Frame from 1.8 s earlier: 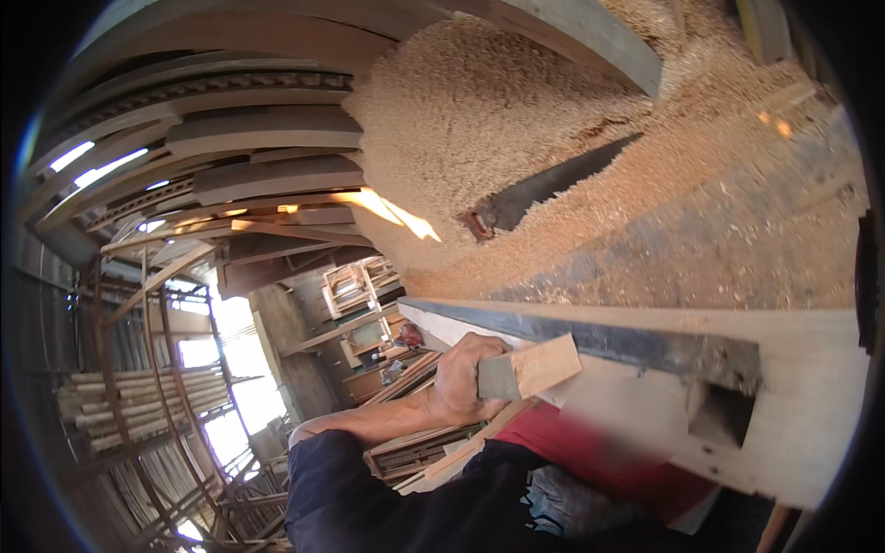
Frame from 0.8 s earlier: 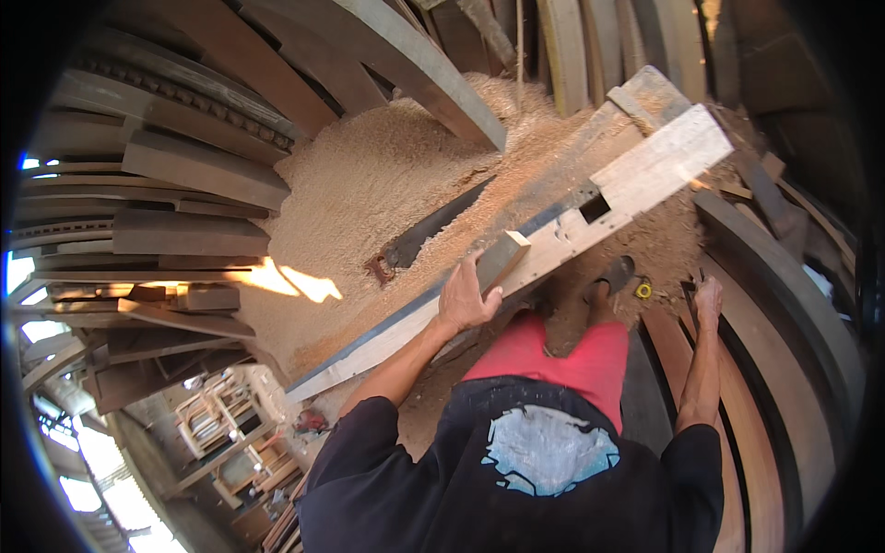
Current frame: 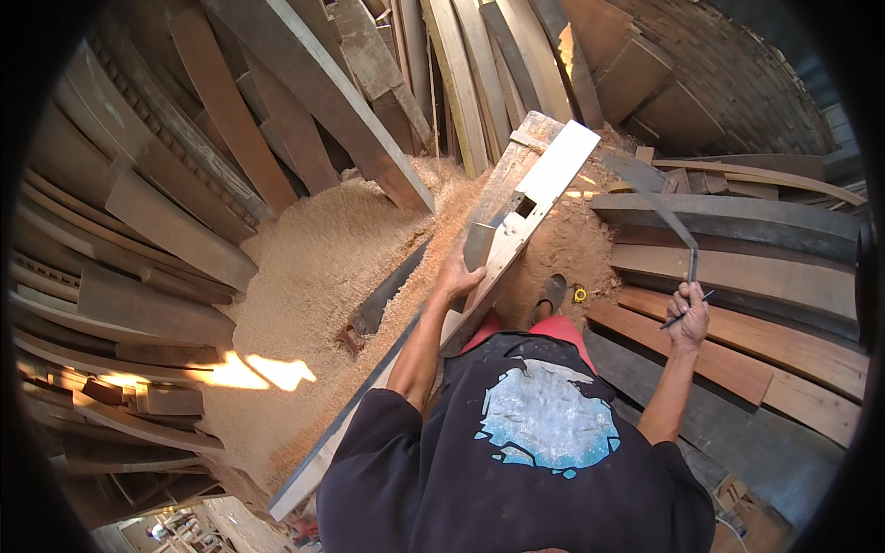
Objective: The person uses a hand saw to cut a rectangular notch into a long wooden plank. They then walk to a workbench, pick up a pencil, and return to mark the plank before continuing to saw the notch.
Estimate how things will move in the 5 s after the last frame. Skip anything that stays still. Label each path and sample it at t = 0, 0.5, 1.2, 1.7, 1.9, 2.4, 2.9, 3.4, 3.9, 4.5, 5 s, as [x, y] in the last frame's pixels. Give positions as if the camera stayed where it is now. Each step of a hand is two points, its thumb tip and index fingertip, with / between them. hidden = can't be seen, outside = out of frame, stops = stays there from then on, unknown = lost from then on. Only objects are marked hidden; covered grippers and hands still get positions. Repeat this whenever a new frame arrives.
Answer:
short wooden block: [478, 249] [514, 256] [541, 221] [545, 209] [545, 203] [533, 208] [533, 208] [533, 208] [533, 208] [538, 193] [540, 197]
metal try square: [678, 228] [699, 204] [540, 161] [526, 199] [524, 203] [515, 201] [515, 203] [511, 136] [554, 148] [540, 142] [540, 142]
black pencil: [683, 314] [680, 287] [614, 231] [573, 202] [558, 192] [545, 189] [547, 195] hidden hidden hidden [542, 191]
left hand: [484, 269]/[473, 237] [523, 253]/[506, 226] [542, 230]/[523, 212] [554, 212]/[532, 200] [528, 232]/[500, 216] [530, 238]/[506, 221] [533, 234]/[508, 219] [529, 227]/[518, 207] [525, 230]/[516, 209] [526, 230]/[508, 210] [512, 235]/[484, 229]
right hand: [696, 283]/[689, 276] [704, 254]/[692, 256] [556, 190]/[569, 186] [562, 198]/[550, 182] [562, 188]/[546, 175] [550, 190]/[535, 177] [552, 194]/[540, 181] [534, 143]/[544, 136] [583, 162]/[581, 151] [549, 193]/[529, 182] [552, 192]/[536, 185]

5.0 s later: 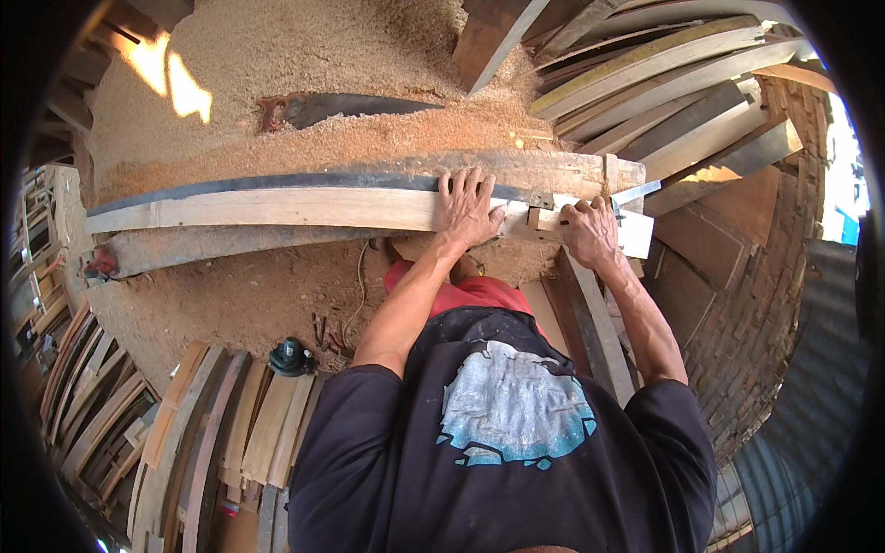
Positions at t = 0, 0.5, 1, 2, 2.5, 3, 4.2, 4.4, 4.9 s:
short wooden block: [559, 223] [557, 223] [556, 224] [555, 227] [558, 228] [560, 201] [572, 228] [568, 228] [565, 241]
left hand: [501, 211]/[489, 175] [500, 213]/[489, 177] [500, 215]/[488, 180] [497, 213]/[487, 180] [499, 217]/[488, 183] [495, 210]/[484, 176] [534, 245]/[542, 213] [534, 245]/[539, 215] [528, 249]/[543, 225]
right hand: [571, 236]/[570, 214] [570, 236]/[568, 214] [568, 235]/[563, 218] [564, 228]/[562, 221] [563, 232]/[559, 221] [564, 213]/[576, 203] [610, 244]/[608, 238] [606, 245]/[606, 238] [590, 261]/[609, 239]

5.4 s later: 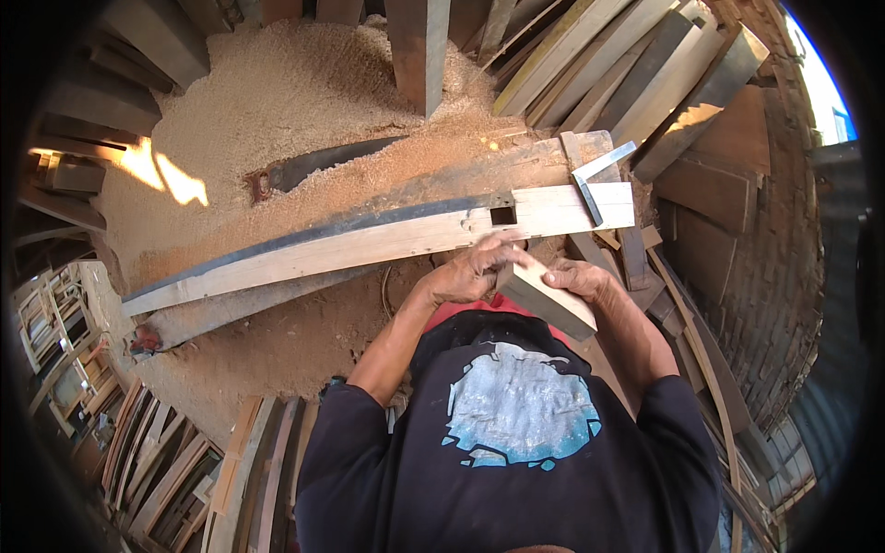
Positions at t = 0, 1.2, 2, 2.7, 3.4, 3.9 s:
short wooden block: [545, 297] [529, 217] [530, 223] [527, 223] [525, 215] [517, 228]
black pencil: hidden [545, 217] [541, 232] [534, 232] [532, 213] hidden
left hand: [500, 279]/[525, 253] [470, 227]/[456, 204] [471, 233]/[458, 209] [467, 233]/[454, 208] [498, 235]/[485, 192] [487, 226]/[478, 210]
right hand: [542, 278]/[533, 280] [547, 227]/[546, 206] [545, 232]/[540, 215] [540, 228]/[536, 218] [534, 222]/[538, 206] [548, 221]/[563, 208]

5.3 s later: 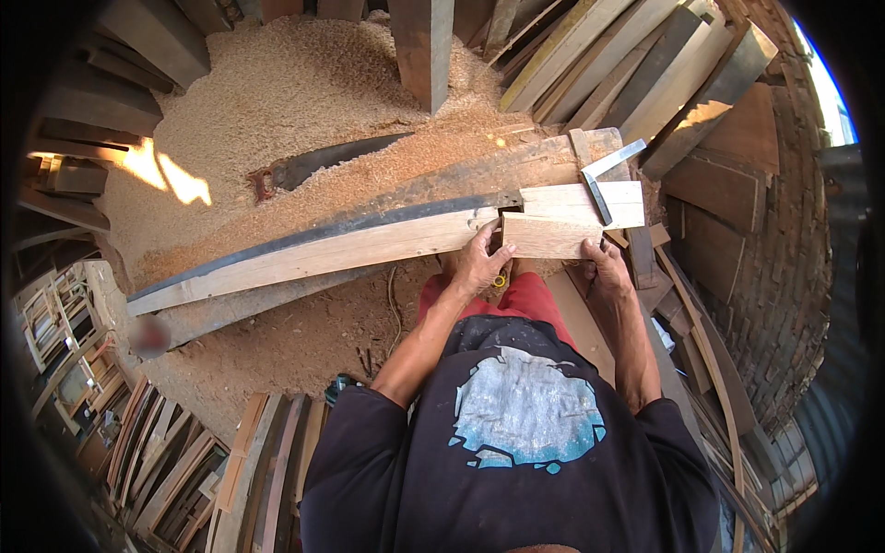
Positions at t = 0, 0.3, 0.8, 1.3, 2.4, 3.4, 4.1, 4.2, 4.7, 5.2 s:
black pencil: hidden hidden hidden hidden [586, 180] [548, 189] stops
left hand: [514, 248]/[501, 217] [519, 261]/[506, 213] [525, 244]/[514, 227] [526, 244]/[526, 236] [514, 251]/[514, 246] stops
right hand: [587, 239]/[587, 249] [589, 237]/[586, 246] [598, 236]/[590, 247] [601, 234]/[597, 247] [608, 156]/[579, 172] [531, 199]/[531, 207] stops

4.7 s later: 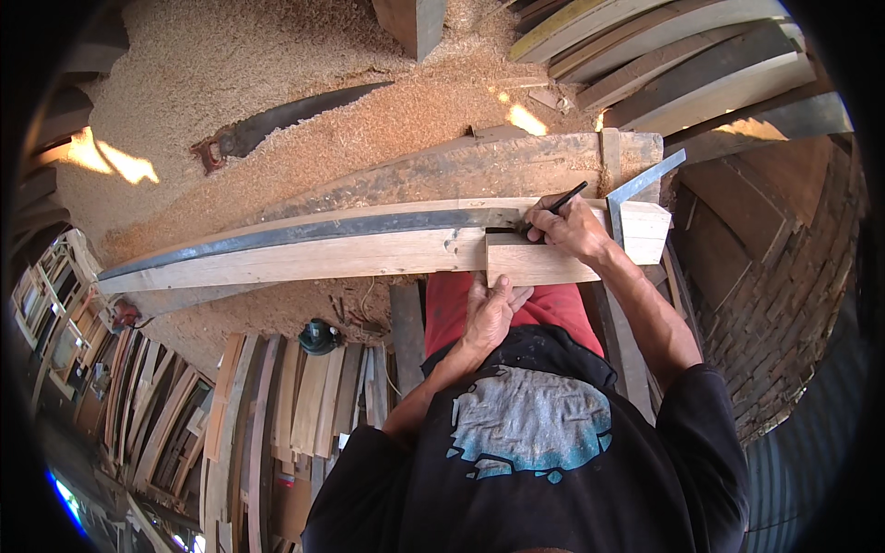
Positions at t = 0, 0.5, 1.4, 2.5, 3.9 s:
short wooden block: [542, 260] [542, 260] [530, 272] [390, 231] [392, 228]
metal try square: [618, 196] [618, 196] [618, 196] [500, 227] [381, 225]
black pencil: [557, 205] [561, 204] [654, 202] [542, 244] [428, 241]
left hand: [504, 275]/[500, 255] [504, 276]/[501, 256] [485, 285]/[478, 256] [379, 269]/[364, 224] [401, 277]/[402, 246]
right hand: [532, 213]/[531, 224] [532, 214]/[530, 223] [642, 214]/[633, 205] [510, 257]/[508, 245] [403, 253]/[405, 250]

